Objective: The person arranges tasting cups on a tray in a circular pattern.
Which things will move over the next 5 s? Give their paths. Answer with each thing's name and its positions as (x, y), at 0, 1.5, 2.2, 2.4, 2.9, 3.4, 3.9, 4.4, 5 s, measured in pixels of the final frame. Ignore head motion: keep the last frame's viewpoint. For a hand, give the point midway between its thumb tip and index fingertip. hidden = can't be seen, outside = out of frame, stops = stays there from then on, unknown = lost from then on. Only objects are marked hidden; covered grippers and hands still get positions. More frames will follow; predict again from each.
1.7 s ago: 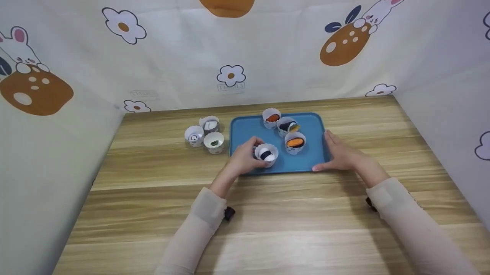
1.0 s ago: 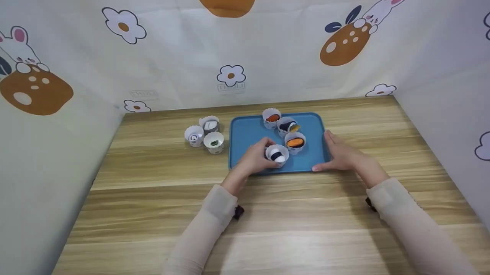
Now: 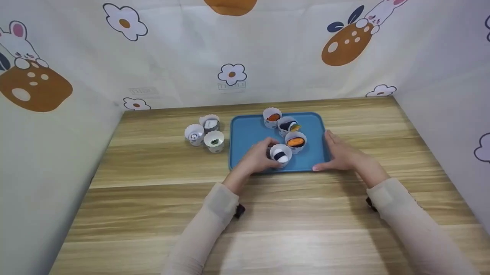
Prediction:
left hand: (277, 156) (252, 151) (220, 142) (211, 140) (197, 134) (189, 129) (189, 128) (190, 131) (190, 134)

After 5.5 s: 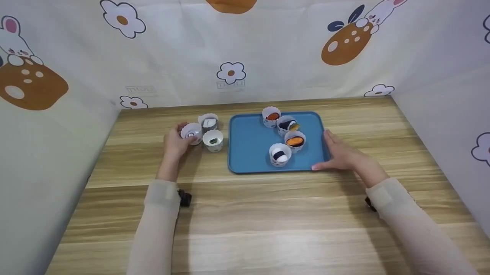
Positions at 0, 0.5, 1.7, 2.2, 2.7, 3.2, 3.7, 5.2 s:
paper cup with panda-face sushi: (191, 134) (191, 136) (192, 133) (205, 133) (224, 136) (235, 140) (245, 144) (257, 151)
left hand: (187, 132) (187, 133) (188, 132) (203, 132) (221, 135) (232, 138) (243, 142) (256, 151)

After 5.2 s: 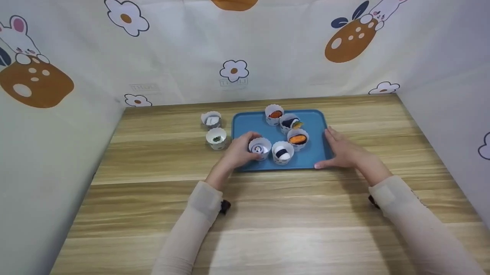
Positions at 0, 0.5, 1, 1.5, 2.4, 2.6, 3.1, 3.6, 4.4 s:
left hand: (259, 148) (260, 149) (257, 146) (247, 140) (220, 131) (216, 132) (214, 134) (214, 136) (215, 139)

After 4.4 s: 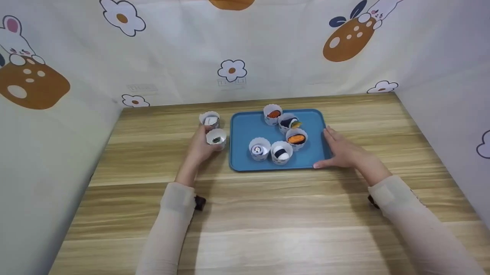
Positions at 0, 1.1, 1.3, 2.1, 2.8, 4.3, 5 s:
paper cup with green-topped sushi: (216, 139) (220, 137) (220, 136) (234, 132) (244, 134) stops
left hand: (213, 140) (216, 136) (217, 135) (232, 131) (242, 133) (235, 131) (216, 117)

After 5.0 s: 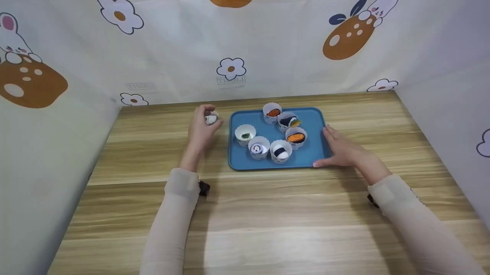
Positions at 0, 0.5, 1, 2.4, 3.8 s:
paper cup with gray-white sushi: (210, 119) (210, 119) (208, 120) (212, 119) (237, 115)
left hand: (215, 116) (206, 113) (203, 117) (208, 119) (234, 115)

